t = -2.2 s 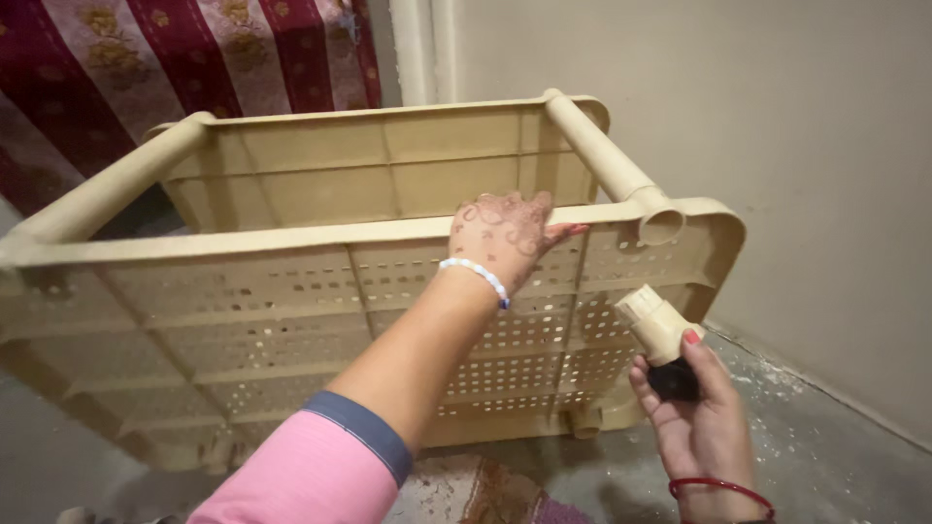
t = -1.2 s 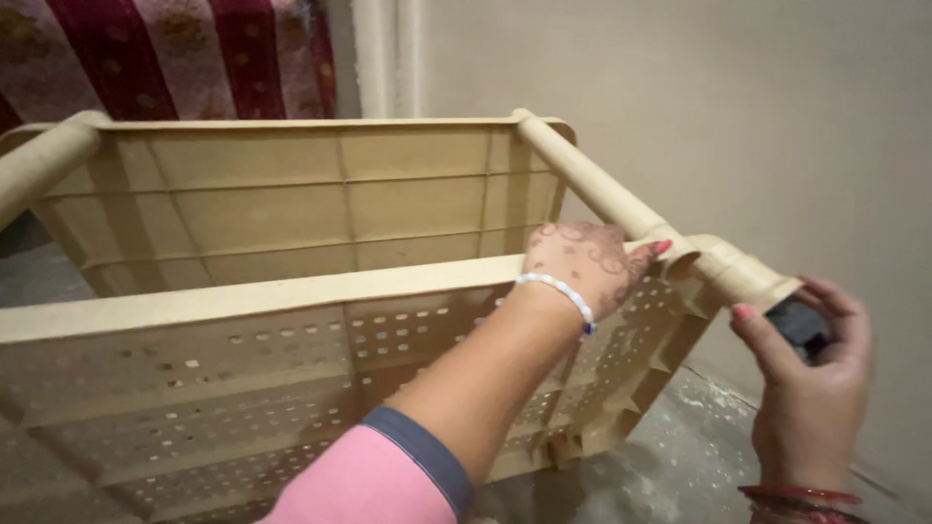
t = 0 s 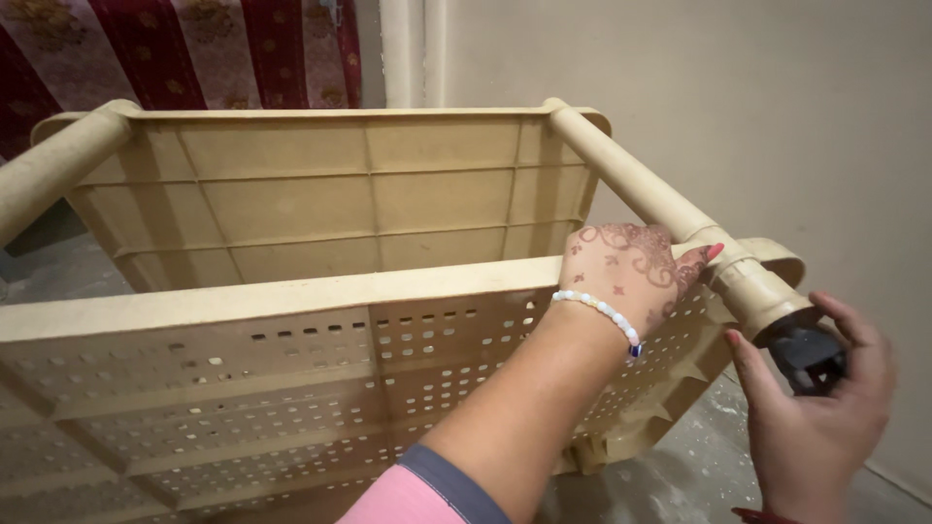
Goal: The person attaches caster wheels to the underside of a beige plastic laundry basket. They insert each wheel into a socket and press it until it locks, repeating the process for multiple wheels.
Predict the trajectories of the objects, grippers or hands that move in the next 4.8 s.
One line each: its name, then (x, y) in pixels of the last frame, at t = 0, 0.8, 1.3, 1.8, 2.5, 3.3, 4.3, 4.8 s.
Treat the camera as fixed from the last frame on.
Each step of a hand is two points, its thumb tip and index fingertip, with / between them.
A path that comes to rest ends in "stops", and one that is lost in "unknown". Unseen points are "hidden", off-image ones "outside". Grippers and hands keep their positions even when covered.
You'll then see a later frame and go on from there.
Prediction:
caster wheel with beige stem: (782, 325) (781, 313) (783, 304) (769, 298) (767, 306) (771, 320) (776, 321) (780, 333)
right hand: (730, 331)/(815, 302) (741, 319)/(793, 288) (738, 307)/(794, 289) (727, 309)/(778, 278) (721, 306)/(756, 301) (713, 296)/(759, 332) (704, 291)/(755, 335) (720, 277)/(717, 308)

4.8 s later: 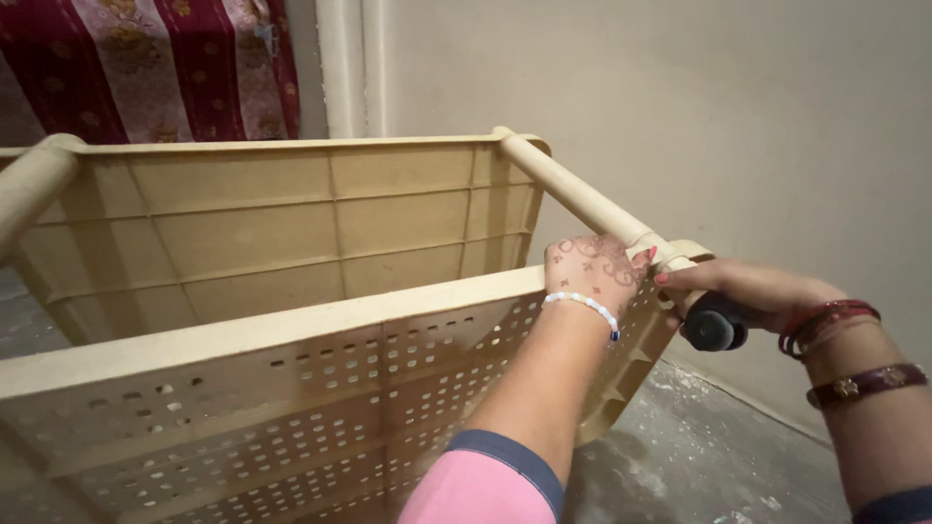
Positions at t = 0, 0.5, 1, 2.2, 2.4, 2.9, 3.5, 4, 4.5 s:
caster wheel with beige stem: (703, 310) (695, 295) (709, 312) (707, 310) (706, 311) (696, 297) (704, 309) (705, 308) (691, 293)
right hand: (657, 270)/(655, 296) (655, 288)/(690, 301) (649, 278)/(668, 298) (656, 278)/(654, 278) (651, 284)/(660, 285) (658, 292)/(684, 298) (655, 272)/(665, 294) (647, 275)/(679, 308) (655, 286)/(683, 287)

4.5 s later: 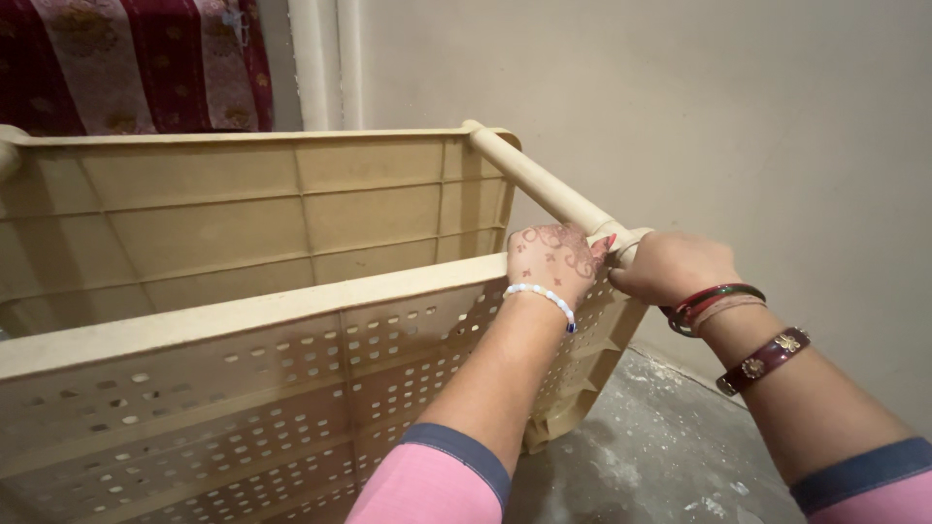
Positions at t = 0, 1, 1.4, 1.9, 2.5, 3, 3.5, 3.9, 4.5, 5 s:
caster wheel with beige stem: (652, 282) (663, 295) (662, 297) (671, 298) (667, 295) (668, 302) (655, 292) (658, 295) (663, 299) hidden
right hand: (618, 276)/(646, 278) (613, 279)/(637, 293) (611, 281)/(646, 302) (623, 271)/(635, 289) (628, 287)/(660, 299) (616, 282)/(633, 299) (616, 276)/(637, 288) (618, 270)/(642, 278) (612, 267)/(619, 284) (612, 271)/(644, 282)

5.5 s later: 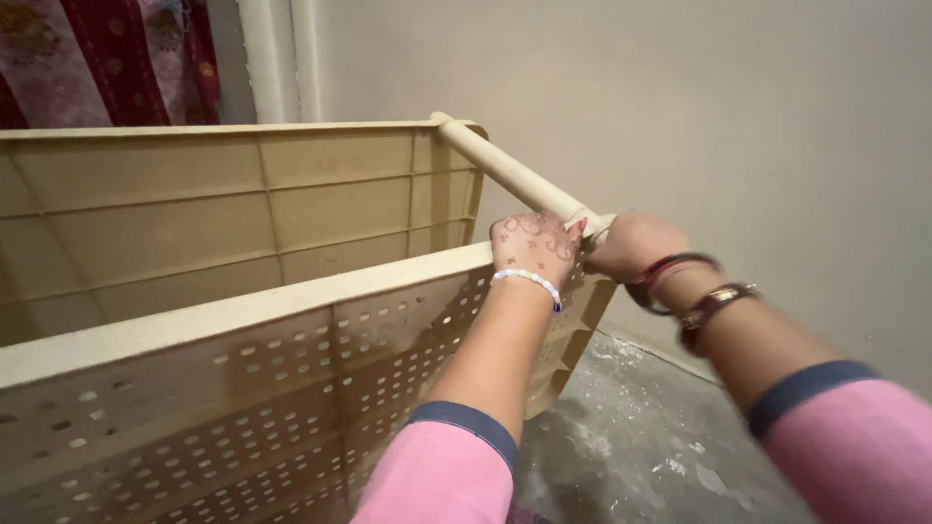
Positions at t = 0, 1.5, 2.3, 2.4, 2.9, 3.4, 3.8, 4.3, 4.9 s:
caster wheel with beige stem: hidden (632, 276) (632, 277) (617, 261) (636, 278) stops
right hand: (586, 265)/(613, 260) (592, 252)/(594, 266) (588, 266)/(609, 273) (593, 262)/(617, 257) (600, 233)/(606, 255) (593, 274)/(603, 275) (604, 276)/(610, 277) (595, 250)/(613, 258) (583, 249)/(582, 262)

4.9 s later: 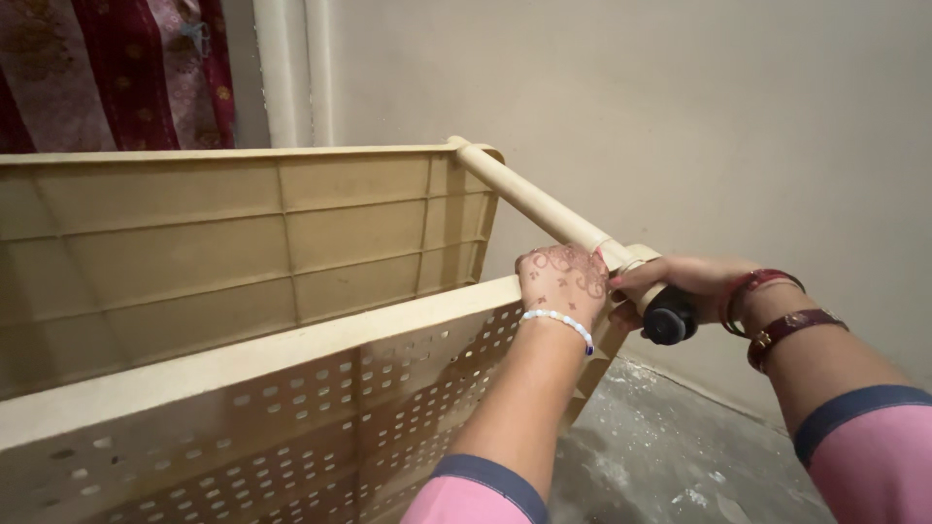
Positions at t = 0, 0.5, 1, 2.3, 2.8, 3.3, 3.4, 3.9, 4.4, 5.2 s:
caster wheel with beige stem: (661, 310) (661, 309) (662, 307) (659, 308) (674, 326) (668, 324) (672, 319) (674, 323) (673, 325) (658, 305)
beige plastic basket rack: (328, 344) (331, 344) (330, 341) (334, 345) (347, 346) (346, 345) (345, 341) (342, 346) stops
left hand: (594, 254)/(574, 280) (593, 252)/(574, 281) (594, 252)/(576, 282) (602, 258)/(576, 277) (669, 318)/(721, 310) (680, 317)/(714, 308) (690, 304)/(715, 301) (664, 318)/(697, 311) (658, 319)/(704, 304) (595, 291)/(555, 266)
right hand: (609, 278)/(607, 290) (609, 295)/(628, 306) (633, 267)/(631, 294) (669, 266)/(646, 276) (651, 291)/(637, 243) (647, 298)/(639, 243) (647, 302)/(639, 245) (642, 305)/(642, 245) (641, 306)/(643, 245) (681, 268)/(655, 295)

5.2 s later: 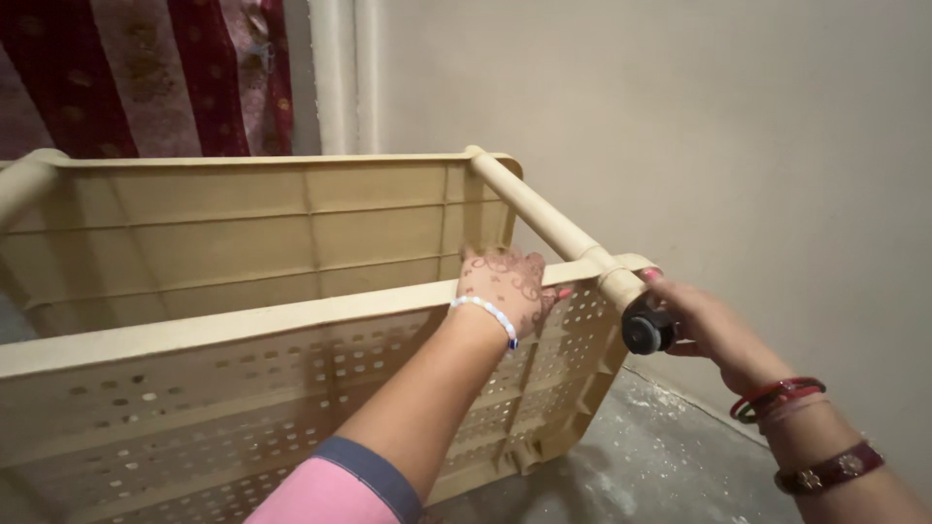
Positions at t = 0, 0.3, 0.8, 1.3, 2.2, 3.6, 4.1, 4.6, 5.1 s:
left hand: (565, 293)/(532, 267) (556, 281)/(535, 277) (565, 283)/(537, 280) (558, 279)/(537, 279) stops
right hand: (660, 276)/(642, 304) (603, 310)/(618, 307) (606, 311)/(631, 316) (604, 309)/(630, 322) (583, 310)/(609, 314) (605, 297)/(627, 296) (605, 294)/(612, 307) (602, 301)/(622, 311) (596, 286)/(606, 298)

